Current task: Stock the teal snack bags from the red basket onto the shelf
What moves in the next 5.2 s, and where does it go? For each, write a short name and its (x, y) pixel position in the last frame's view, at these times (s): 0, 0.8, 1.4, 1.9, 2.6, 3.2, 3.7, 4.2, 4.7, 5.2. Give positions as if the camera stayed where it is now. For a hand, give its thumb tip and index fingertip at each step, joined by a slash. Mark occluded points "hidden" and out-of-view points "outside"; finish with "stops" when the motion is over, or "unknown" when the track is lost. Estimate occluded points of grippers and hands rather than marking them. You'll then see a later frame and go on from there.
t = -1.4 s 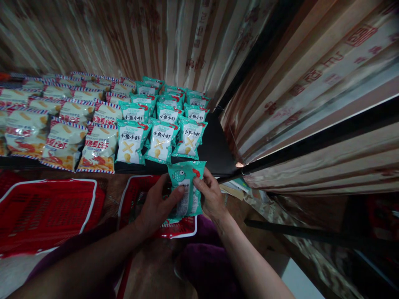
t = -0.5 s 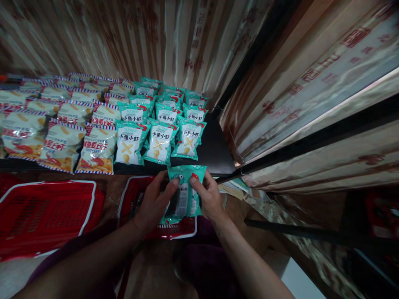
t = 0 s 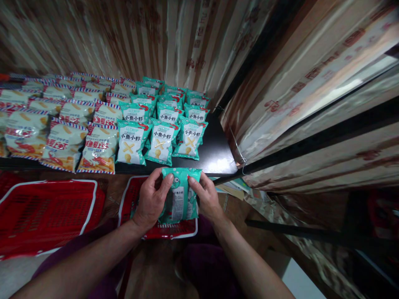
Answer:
teal snack bag: (180, 195) (182, 195) (179, 191) (176, 187) (179, 179) (172, 171) (174, 168) (169, 164) stops
left hand: (173, 175)/(171, 181) (172, 183)/(175, 174) (174, 187)/(173, 176) (171, 183)/(170, 175) (170, 183)/(167, 169) (165, 176)/(162, 163) (169, 179)/(163, 163) (165, 174)/(159, 161) (164, 176)/(158, 160) (169, 189)/(156, 160)
right hand: (189, 179)/(184, 175) (188, 172)/(184, 175) (193, 171)/(184, 168) (189, 176)/(182, 172) (193, 174)/(186, 168) (185, 181)/(183, 169) (189, 176)/(185, 167) (185, 180)/(185, 165) (187, 180)/(187, 165) (186, 191)/(186, 168)

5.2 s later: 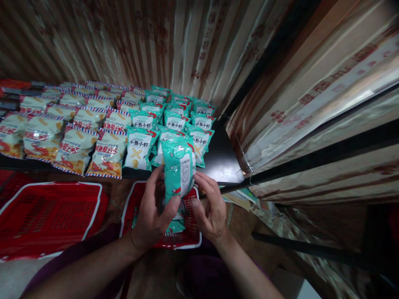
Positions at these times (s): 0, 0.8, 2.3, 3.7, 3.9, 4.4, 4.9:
teal snack bag: (179, 171) (182, 171) (190, 196) (190, 184) (178, 168) (170, 167) (172, 170)
left hand: (176, 197)/(163, 167) (178, 210)/(191, 189) (181, 200)/(175, 180) (179, 193)/(174, 177) (170, 183)/(161, 165) (166, 180)/(157, 164) (167, 180)/(158, 164)
right hand: (193, 200)/(193, 177) (193, 196)/(186, 178) (208, 181)/(201, 177) (221, 173)/(208, 169) (205, 183)/(196, 173) (189, 190)/(189, 176) (191, 190)/(191, 177)

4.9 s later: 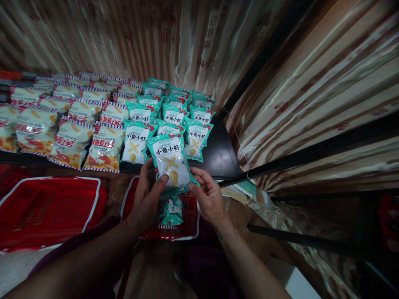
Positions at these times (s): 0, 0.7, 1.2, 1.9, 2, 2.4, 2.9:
teal snack bag: (170, 164) (172, 164) (184, 172) (220, 167) (224, 167) (227, 161) (240, 126)
left hand: (165, 173)/(156, 158) (169, 176)/(156, 158) (176, 184)/(165, 164) (206, 185)/(198, 166) (209, 183)/(206, 167) (212, 175)/(212, 162) (226, 144)/(223, 130)
right hand: (189, 184)/(189, 171) (187, 185)/(187, 169) (196, 181)/(191, 170) (229, 172)/(223, 169) (232, 172)/(225, 169) (232, 169)/(236, 160) (239, 135)/(244, 129)

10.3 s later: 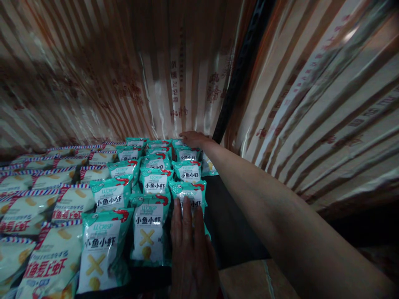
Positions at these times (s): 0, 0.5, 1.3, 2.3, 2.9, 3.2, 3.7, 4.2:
left hand: (197, 235)/(201, 207) (196, 234)/(199, 205) (196, 236)/(201, 210) (196, 237)/(202, 209) (198, 228)/(205, 203) (199, 228)/(204, 204) (200, 228)/(205, 204) (203, 229)/(204, 205)
right hand: (183, 140)/(179, 136) (185, 141)/(178, 138) (190, 149)/(183, 150) (184, 166)/(181, 167) (186, 160)/(183, 161) stops

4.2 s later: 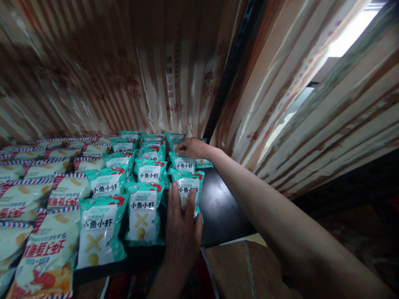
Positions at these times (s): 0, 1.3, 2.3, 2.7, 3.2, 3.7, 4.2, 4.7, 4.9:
left hand: (193, 212)/(194, 191) (195, 212)/(191, 190) (182, 216)/(179, 195) (162, 212)/(158, 193) (164, 214)/(161, 194) (161, 212)/(161, 191) stops
right hand: (178, 154)/(177, 156) (187, 140)/(184, 143) (164, 139)/(160, 138) (150, 143)/(148, 142) (153, 143)/(148, 141) (156, 141)/(151, 141) (148, 137)/(146, 134) (139, 141)/(141, 140) (140, 141)/(142, 142)

